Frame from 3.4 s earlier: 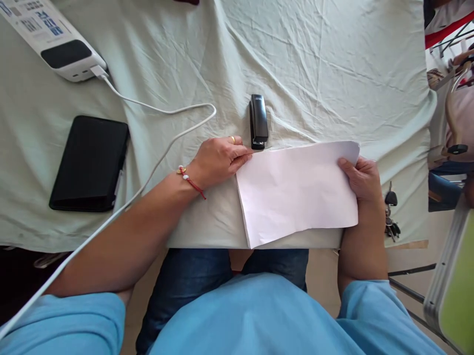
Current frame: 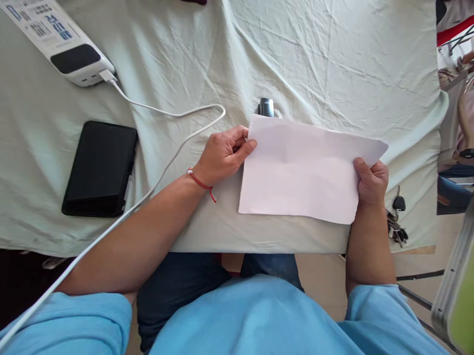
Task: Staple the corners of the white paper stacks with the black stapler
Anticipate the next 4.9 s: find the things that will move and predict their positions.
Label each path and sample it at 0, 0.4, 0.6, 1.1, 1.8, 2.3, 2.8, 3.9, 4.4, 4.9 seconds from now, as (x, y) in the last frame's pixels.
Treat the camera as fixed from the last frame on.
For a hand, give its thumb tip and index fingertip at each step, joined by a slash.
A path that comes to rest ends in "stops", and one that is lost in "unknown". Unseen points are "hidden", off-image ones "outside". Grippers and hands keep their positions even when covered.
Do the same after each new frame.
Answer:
stack of white paper sheets: (305, 168) (304, 186) (302, 186) (312, 160) (316, 146) (314, 137) (320, 128) (324, 128) (318, 136) (313, 139)
left hand: (258, 144)/(251, 148) (252, 143)/(253, 145) (252, 144)/(252, 148) (263, 157)/(249, 140) (260, 157)/(247, 159) (258, 154)/(238, 160) (260, 154)/(233, 162) (261, 154)/(245, 162) (258, 150)/(244, 159) (263, 137)/(238, 157)
right hand: (356, 158)/(353, 158) (350, 163)/(348, 164) (351, 164)/(349, 163) (365, 156)/(361, 154) (360, 153)/(359, 153) (357, 153)/(361, 152) (362, 151)/(366, 151) (365, 152)/(370, 151) (363, 155)/(368, 153) (359, 157)/(366, 153)

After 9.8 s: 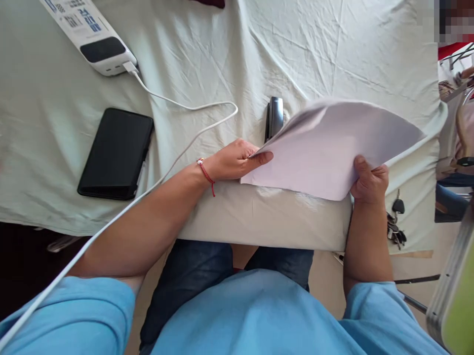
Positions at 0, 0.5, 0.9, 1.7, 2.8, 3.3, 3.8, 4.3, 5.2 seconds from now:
stack of white paper sheets: (326, 148) (316, 185) (316, 188) (317, 180) (315, 171) (301, 171) (312, 163) (308, 155) (317, 133)
left hand: (274, 157)/(245, 162) (261, 147)/(263, 146) (263, 152)/(263, 155) (258, 144)/(275, 134) (251, 102)/(254, 141) (261, 144)/(264, 112) (259, 147)/(254, 141) (271, 142)/(250, 143) (270, 143)/(250, 150)
right hand: (356, 156)/(357, 158) (348, 177)/(351, 181) (347, 176)/(350, 182) (352, 165)/(353, 167) (366, 162)/(365, 164) (349, 163)/(345, 165) (361, 161)/(360, 162) (350, 162)/(355, 162) (360, 156)/(362, 157)

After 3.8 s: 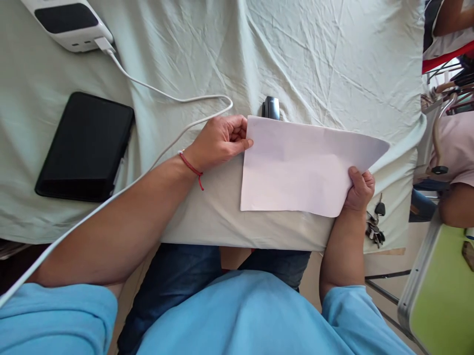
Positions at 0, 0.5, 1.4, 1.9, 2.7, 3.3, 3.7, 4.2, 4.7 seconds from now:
stack of white paper sheets: (305, 166) (302, 157) (311, 136) (318, 127) (319, 126) (321, 126) (324, 121) (324, 126) (314, 138)
left hand: (254, 147)/(248, 141) (266, 144)/(244, 142) (265, 144)/(243, 150) (263, 148)/(239, 153) (260, 147)/(236, 154) (263, 155)/(246, 158) (256, 157)/(252, 160) (256, 148)/(244, 155) (256, 142)/(255, 149)
right hand: (351, 166)/(350, 166) (340, 166)/(345, 166) (350, 161)/(351, 161) (352, 160)/(353, 162) (353, 159)/(354, 163) (355, 159)/(355, 158) (357, 159)/(357, 158) (357, 163)/(357, 160) (344, 173)/(357, 162)

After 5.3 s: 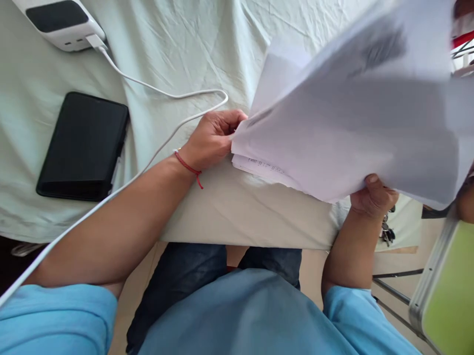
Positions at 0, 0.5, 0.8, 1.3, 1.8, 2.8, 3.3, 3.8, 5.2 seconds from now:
stack of white paper sheets: (344, 113) (326, 128) (325, 122) (331, 162) (335, 134) (326, 162) (318, 106) (313, 140) (302, 181)
left hand: (266, 136)/(244, 141) (236, 123)/(261, 140) (270, 152)/(266, 137) (267, 155)/(254, 142) (264, 137)/(258, 130) (263, 147)/(258, 145) unknown
right hand: (364, 173)/(381, 162) (356, 167)/(368, 160) (358, 167)/(373, 164) (346, 177)/(370, 157) (336, 172)/(356, 162) unknown

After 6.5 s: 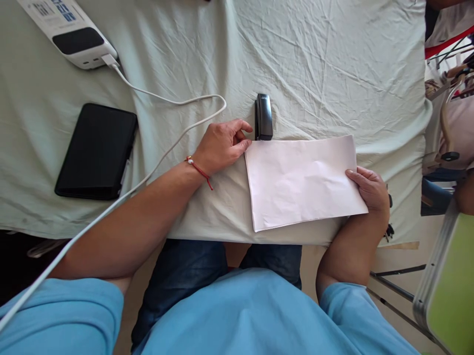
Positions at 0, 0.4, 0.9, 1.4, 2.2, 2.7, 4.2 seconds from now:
stack of white paper sheets: (304, 182) (305, 177) (304, 176) (302, 179) (305, 176) (305, 175) (300, 166)
left hand: (247, 143)/(253, 137) (251, 140)/(248, 149) (255, 140)/(244, 149) (250, 139)/(257, 143) (245, 135)/(263, 123) (247, 141)/(266, 129) (244, 118)/(239, 140)
right hand: (340, 173)/(343, 174) (343, 170)/(343, 171) (342, 170)/(342, 170) (338, 170)/(342, 175) (342, 170)/(345, 174) (339, 171)/(341, 170) (344, 165)/(343, 162)

